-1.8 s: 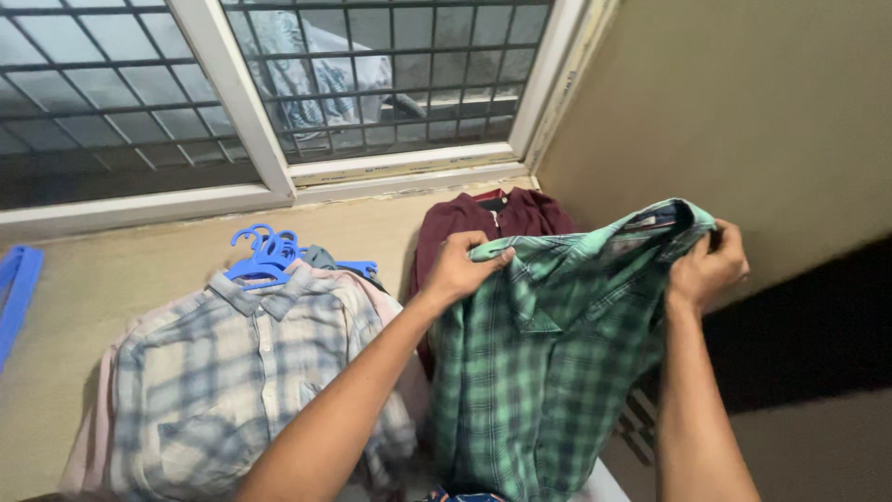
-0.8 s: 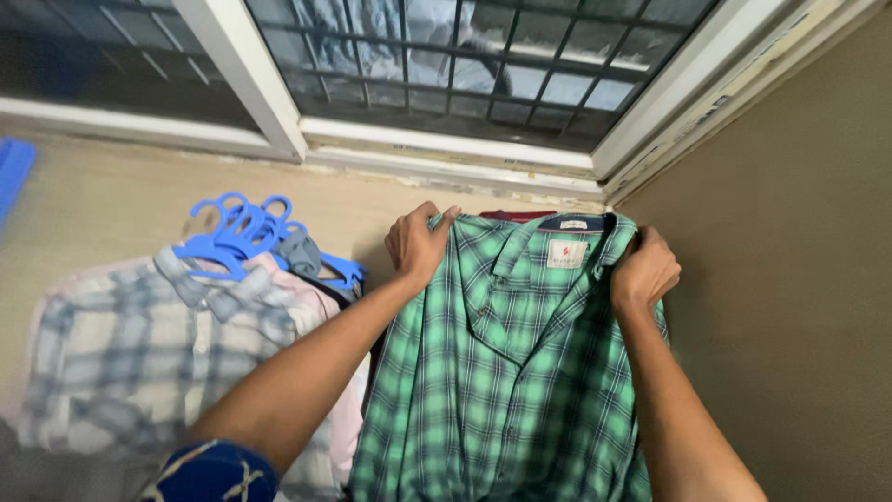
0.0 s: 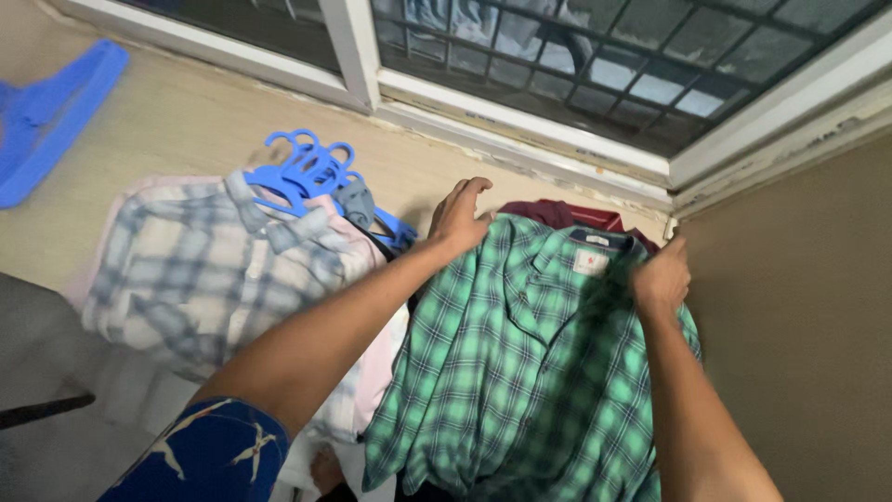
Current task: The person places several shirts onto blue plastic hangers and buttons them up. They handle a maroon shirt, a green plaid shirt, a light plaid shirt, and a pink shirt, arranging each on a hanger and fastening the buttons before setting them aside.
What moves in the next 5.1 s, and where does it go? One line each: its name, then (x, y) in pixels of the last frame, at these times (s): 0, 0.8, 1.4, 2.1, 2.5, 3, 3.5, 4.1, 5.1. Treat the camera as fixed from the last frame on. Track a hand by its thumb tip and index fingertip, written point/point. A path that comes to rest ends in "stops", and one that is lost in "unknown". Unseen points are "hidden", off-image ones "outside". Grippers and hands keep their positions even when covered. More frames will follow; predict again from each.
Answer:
green plaid shirt: (530, 365) (497, 341) stops
left hand: (492, 214)/(487, 184) (267, 212)/(266, 189) (51, 243)/(47, 226) (138, 231)/(149, 228) (170, 204)/(189, 195) (192, 186)/(214, 172) (184, 192)/(195, 188) (221, 202)/(225, 198) (227, 209)/(248, 203)
right hand: (641, 264)/(676, 239) (389, 193)/(373, 180) (195, 225)/(201, 219) (216, 246)/(218, 243) (201, 228)/(211, 219) (201, 202)/(217, 191) (222, 194)/(231, 200) (197, 189)/(230, 201) (195, 195)/(210, 178)

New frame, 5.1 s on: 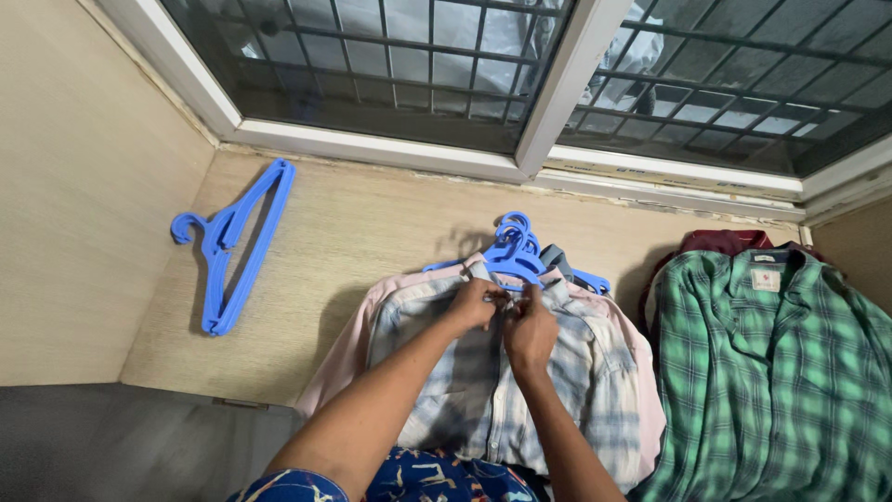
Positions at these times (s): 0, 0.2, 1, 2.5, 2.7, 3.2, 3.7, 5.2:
light blue and white plaid shirt: (502, 376) (501, 378) (500, 382) (508, 376) (507, 378) (504, 379) (495, 380) (504, 405)
left hand: (491, 309)/(506, 298) (493, 308)/(507, 297) (502, 307)/(506, 301) (507, 352)/(514, 346) (506, 352)/(507, 348) (497, 340)/(500, 337) (480, 377)/(489, 371) (456, 340)/(474, 329)
right hand: (518, 306)/(525, 288) (503, 302)/(508, 299) (528, 311)/(547, 312) (520, 346)/(513, 355) (525, 348)/(519, 358) (530, 348)/(530, 358) (504, 392)/(506, 393) (522, 339)/(523, 335)

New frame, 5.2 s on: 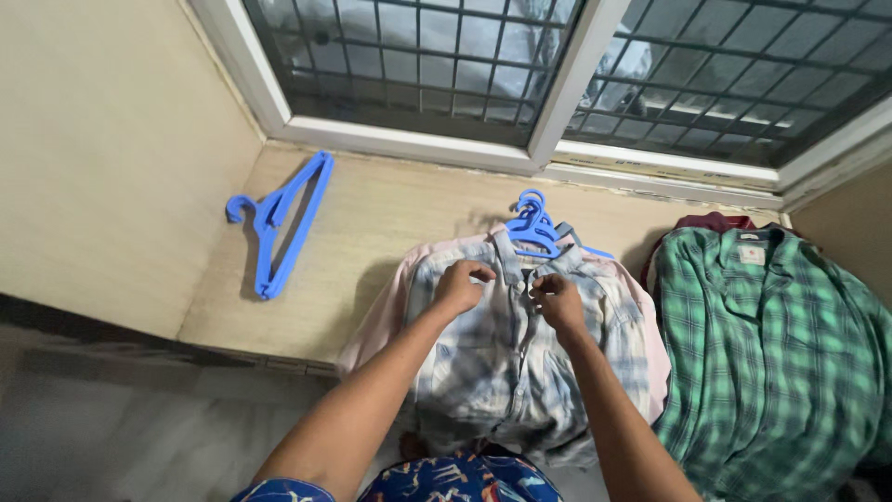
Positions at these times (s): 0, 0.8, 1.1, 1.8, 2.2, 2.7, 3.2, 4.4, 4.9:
light blue and white plaid shirt: (519, 349) (517, 335) (517, 335) (527, 340) (529, 342) (531, 345) (537, 340) (499, 306) (499, 306)
blue plastic hanger: (532, 240) (531, 230) (528, 228) (541, 266) (544, 278) (546, 265) (553, 278) (477, 159) (363, 134)
left hand: (478, 286)/(493, 276) (515, 258)/(496, 260) (520, 274)/(500, 245) (455, 236)/(453, 229) (451, 242)/(447, 239) (468, 259)/(454, 250) (430, 257)/(423, 256) (405, 191)/(412, 191) (318, 173)/(322, 173)
right hand: (535, 290)/(535, 287) (552, 247)/(546, 230) (537, 240)/(541, 210) (572, 253)/(559, 242) (576, 261)/(560, 253) (584, 253)/(569, 244) (587, 257)/(571, 252) (490, 122)/(474, 101) (340, 80)/(321, 44)

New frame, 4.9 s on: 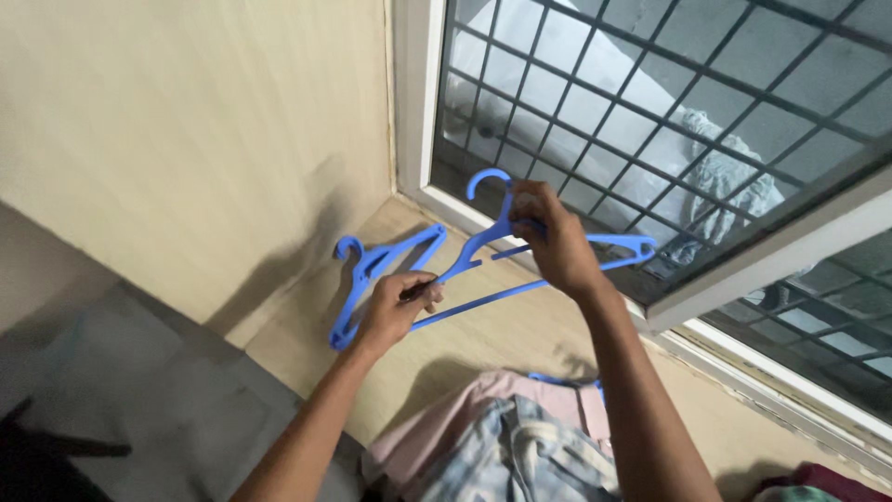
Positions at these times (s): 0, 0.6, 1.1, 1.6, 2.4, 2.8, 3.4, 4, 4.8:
light blue and white plaid shirt: (523, 457) (523, 457) (523, 457) (523, 457) (523, 457) (523, 457) outside outside outside
blue plastic hanger: (495, 258) (407, 242) (380, 248) (379, 256) (376, 271) stops
left hand: (440, 289)/(442, 289) (361, 281)/(367, 281) (341, 281)/(337, 285) (334, 282)/(330, 284) (391, 266)/(393, 259) (514, 336)/(518, 329) (516, 440)/(546, 422) (517, 460)/(523, 439) outside
right hand: (515, 226)/(517, 189) (421, 257)/(443, 249) (383, 263)/(394, 259) (379, 267)/(391, 265) (418, 248)/(423, 244) (537, 326)/(541, 317) outside outside outside

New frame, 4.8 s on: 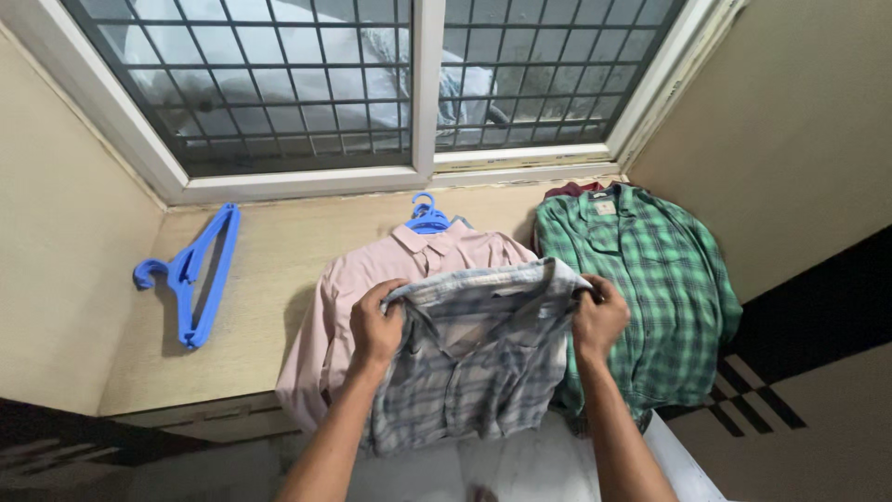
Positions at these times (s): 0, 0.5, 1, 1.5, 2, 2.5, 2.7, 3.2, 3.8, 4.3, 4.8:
light blue and white plaid shirt: (474, 356) (597, 376) (792, 420) (846, 418) (763, 327) (720, 245) (697, 237) (662, 250) (623, 249) stops
left hand: (395, 302)/(403, 281) (530, 304)/(537, 288) (709, 359)/(704, 342) (729, 347)/(725, 333) (692, 252)/(686, 241) (643, 175)/(637, 168) (614, 164)/(601, 166) (585, 183)/(575, 186) (558, 181)/(545, 184) (486, 190)/(476, 189) (412, 266)/(402, 270)
right hand: (588, 292)/(586, 276) (739, 328)/(740, 313) outside outside outside (809, 164)/(808, 161) (756, 159)/(758, 153) (703, 177)/(698, 174) (639, 191)/(652, 164) (557, 164)/(560, 147) (472, 234)/(480, 213)

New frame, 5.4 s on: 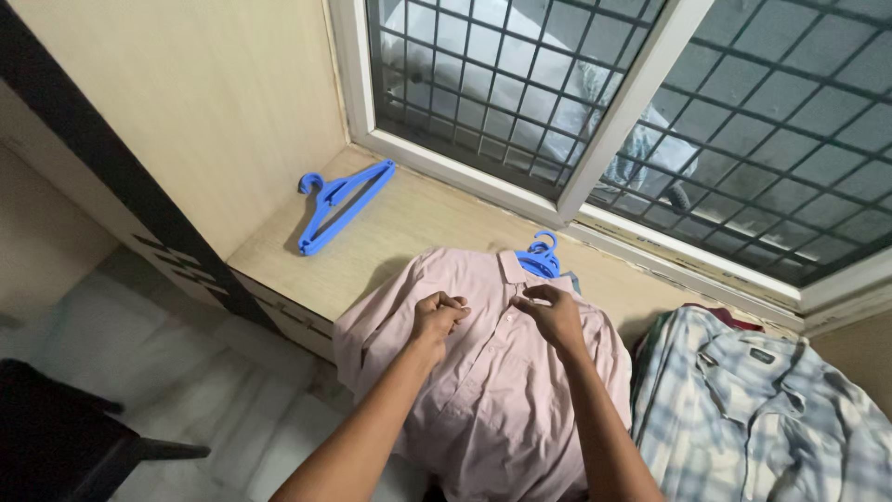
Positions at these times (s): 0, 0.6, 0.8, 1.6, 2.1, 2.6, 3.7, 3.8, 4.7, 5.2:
pink shirt: (481, 374) (481, 374) (481, 374) (481, 374) (482, 350) (484, 351) (479, 345) (479, 345) (483, 358) (484, 358)
left hand: (467, 314)/(455, 310) (457, 279)/(459, 270) (466, 276)/(470, 266) (491, 250)/(497, 249) (508, 265)/(522, 259) (498, 265)/(515, 259) (506, 270)/(509, 268) (504, 270)/(509, 270) (512, 276)/(512, 273) (505, 278)/(512, 274)
right hand: (515, 299)/(529, 293) (542, 273)/(546, 274) (547, 275)/(550, 274) (525, 275)/(526, 280) (502, 274)/(513, 265) (507, 275)/(511, 275) (514, 256)/(517, 266) (511, 259)/(516, 267) (523, 277)/(515, 279) (512, 261)/(516, 277)

